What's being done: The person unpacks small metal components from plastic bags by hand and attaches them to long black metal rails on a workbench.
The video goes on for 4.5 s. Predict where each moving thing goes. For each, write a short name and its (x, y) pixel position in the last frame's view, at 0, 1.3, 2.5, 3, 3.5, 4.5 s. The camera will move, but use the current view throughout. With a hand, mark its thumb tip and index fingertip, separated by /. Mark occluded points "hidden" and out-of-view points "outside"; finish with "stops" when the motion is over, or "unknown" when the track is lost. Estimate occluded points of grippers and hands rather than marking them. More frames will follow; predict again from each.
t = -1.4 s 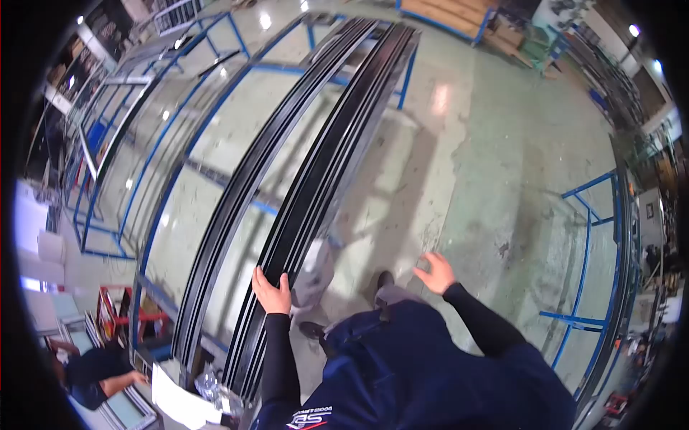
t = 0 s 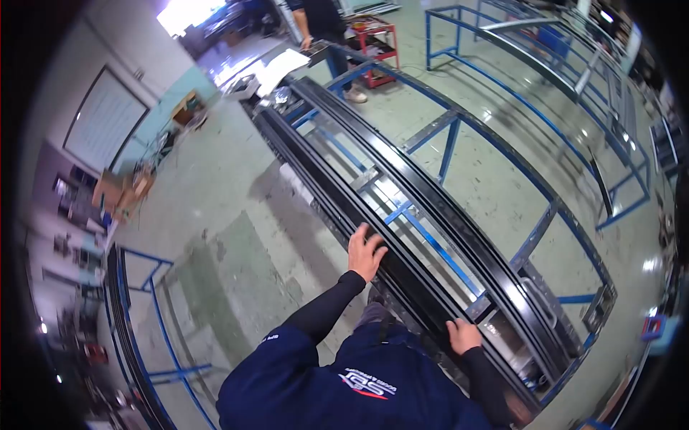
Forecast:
long black grooved metal rail: (385, 263) (409, 289) (250, 97) stops
clear plastic parts bag with white label: (279, 98) (279, 98) (279, 98) (279, 98) (279, 98) (251, 85)
left hand: (384, 248)/(376, 238) (391, 256)/(376, 239) (247, 299)/(254, 305) (243, 247)/(245, 256) (223, 212)/(226, 221) (235, 78)/(243, 77)
right hand: (449, 322)/(456, 326) (519, 373)/(523, 384) (419, 253)/(432, 245) (307, 142)/(313, 138) (248, 102)/(252, 91) (249, 74)/(250, 78)

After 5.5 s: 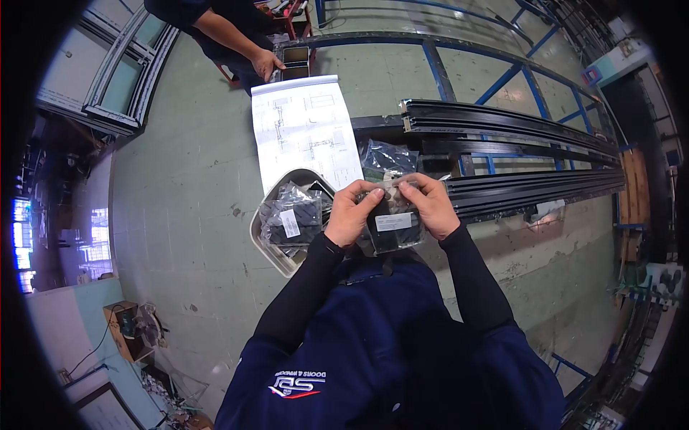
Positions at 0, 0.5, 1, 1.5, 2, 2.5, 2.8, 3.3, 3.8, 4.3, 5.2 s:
clear plastic parts bag with white label: (393, 218) (396, 219) (391, 227) (395, 239) (380, 265) (395, 282) (396, 284) (346, 252) (341, 253) (371, 222) (366, 233)
flat silver metal plate with holes: hidden hidden hidden hidden hidden hidden hidden hidden (400, 179) (446, 186) (400, 202)
left hand: (381, 193)/(383, 192) (404, 231)/(400, 218) (393, 239)/(396, 236) (393, 244)/(383, 224) (388, 256)/(375, 248) (382, 283)/(384, 275) (382, 289)/(383, 280) (331, 256)/(323, 260) (314, 241)/(320, 239) (344, 200)/(350, 204) (330, 206)/(341, 206)
right hand: (400, 187)/(395, 185) (408, 202)/(404, 206) (402, 234)/(402, 231) (411, 229)/(407, 229) (394, 244)/(391, 235) (396, 281)/(395, 273) (391, 289)/(398, 282) (388, 187)/(397, 176) (392, 175)/(397, 176) (458, 190)/(461, 181) (391, 225)/(399, 210)

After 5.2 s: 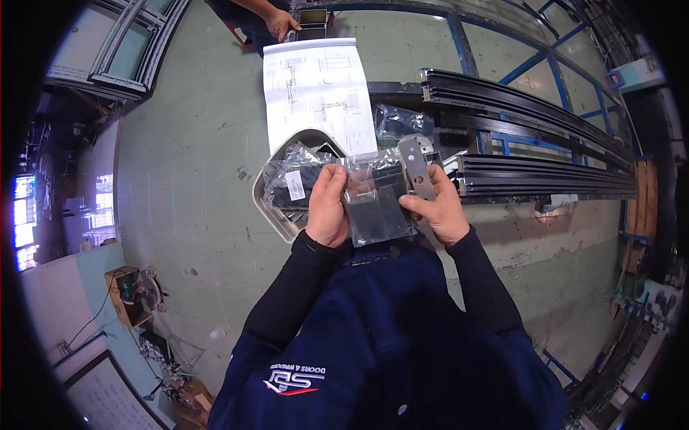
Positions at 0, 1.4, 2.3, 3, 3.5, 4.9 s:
clear plastic parts bag with white label: (377, 200) (385, 187) (377, 208) (388, 223) (373, 201) (397, 190)
flat silver metal plate with holes: (417, 170) (453, 160) (421, 180) (438, 170) hidden hidden
left hand: (339, 167)/(351, 168) (375, 172)/(384, 159) (370, 180)/(378, 179) (370, 187)/(379, 183) (367, 167)/(362, 164) (395, 185)/(385, 183)
right hand: (405, 194)/(415, 178) (424, 179)/(436, 169) (412, 197)/(409, 184) (440, 192)/(437, 184) (403, 168)/(390, 157) (396, 175)/(399, 178)

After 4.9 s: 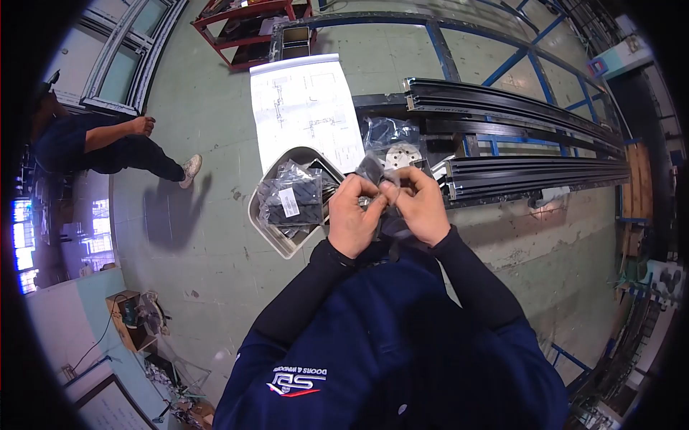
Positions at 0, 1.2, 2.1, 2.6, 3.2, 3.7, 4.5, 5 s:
clear plastic parts bag with white label: (385, 199) (384, 214) (385, 211) (388, 218) (386, 216) (390, 220) (402, 277) (402, 206)
left hand: (384, 194)/(374, 193) (385, 211)/(383, 202) (382, 207)/(376, 208) (383, 210)/(383, 202) (380, 212)/(374, 212) (388, 217)/(384, 210) (384, 284)/(402, 271) (401, 216)/(389, 185)
right hand: (384, 185)/(387, 187) (391, 206)/(389, 206) (396, 208)/(400, 206) (393, 211)/(396, 208) (392, 212)/(399, 212) (393, 212)/(397, 213) (442, 292)/(454, 293) (396, 200)/(406, 190)

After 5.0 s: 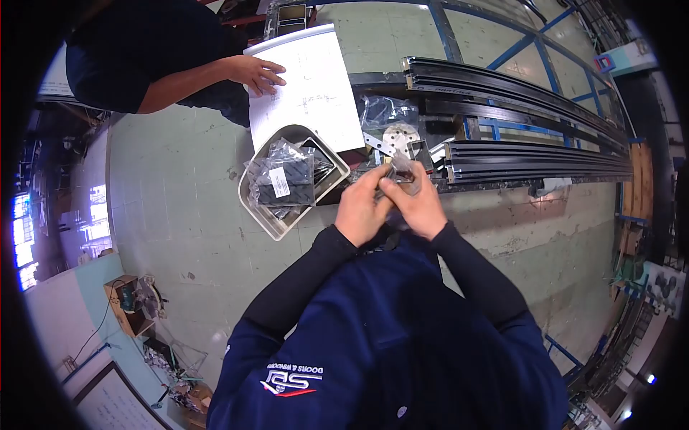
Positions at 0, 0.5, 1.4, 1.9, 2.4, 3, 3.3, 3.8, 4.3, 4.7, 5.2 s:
clear plastic parts bag with white label: (396, 188) (394, 200) (413, 193) (398, 203) (375, 176) (395, 163) (388, 175) (296, 193) (302, 165) (321, 163) (300, 166)
black rectangular metal component: hidden (395, 184) (417, 180) (438, 159) (474, 170) (515, 199) (420, 226) (374, 209) (373, 209) (360, 201) (353, 201)
left hand: (395, 198)/(383, 166) (378, 187)/(381, 180) (390, 175)/(392, 171) (375, 176)/(378, 176) (355, 169)/(357, 167) (371, 153)/(372, 154) (357, 177)/(358, 165) (267, 192)/(266, 187) (298, 170)/(295, 165) (314, 160)/(311, 156) (303, 183)/(301, 179)
right hand: (390, 181)/(401, 171) (422, 178)/(421, 166) (419, 172)/(424, 165) (475, 144)/(480, 139) (504, 146)/(500, 138) (512, 161)/(501, 149) (396, 193)/(390, 174) (346, 176)/(340, 170) (363, 175)/(356, 178) (354, 174)/(349, 167) (351, 169)/(346, 167)

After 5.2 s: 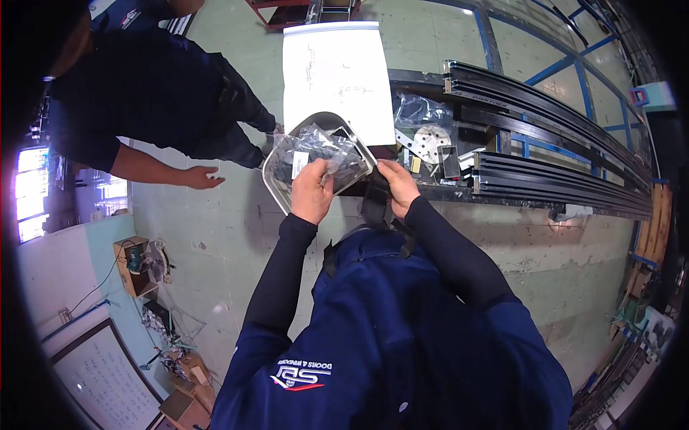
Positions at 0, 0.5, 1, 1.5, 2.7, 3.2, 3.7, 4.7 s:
black rectangular metal component: (377, 197) (392, 193) (434, 188) (463, 174) (457, 172) (462, 174) (484, 174) (502, 176)
left hand: (330, 171)/(328, 168) (343, 182)/(318, 151) (415, 189)/(417, 177) (447, 168)/(446, 162) (449, 167)/(438, 159) (453, 169)/(441, 163) (472, 171)/(458, 160) (500, 183)/(479, 171)
right hand: (379, 165)/(374, 162) (414, 169)/(406, 165) (463, 195)/(463, 185) (540, 188)/(536, 186) (536, 172)/(544, 159) (531, 169)/(539, 156) stops

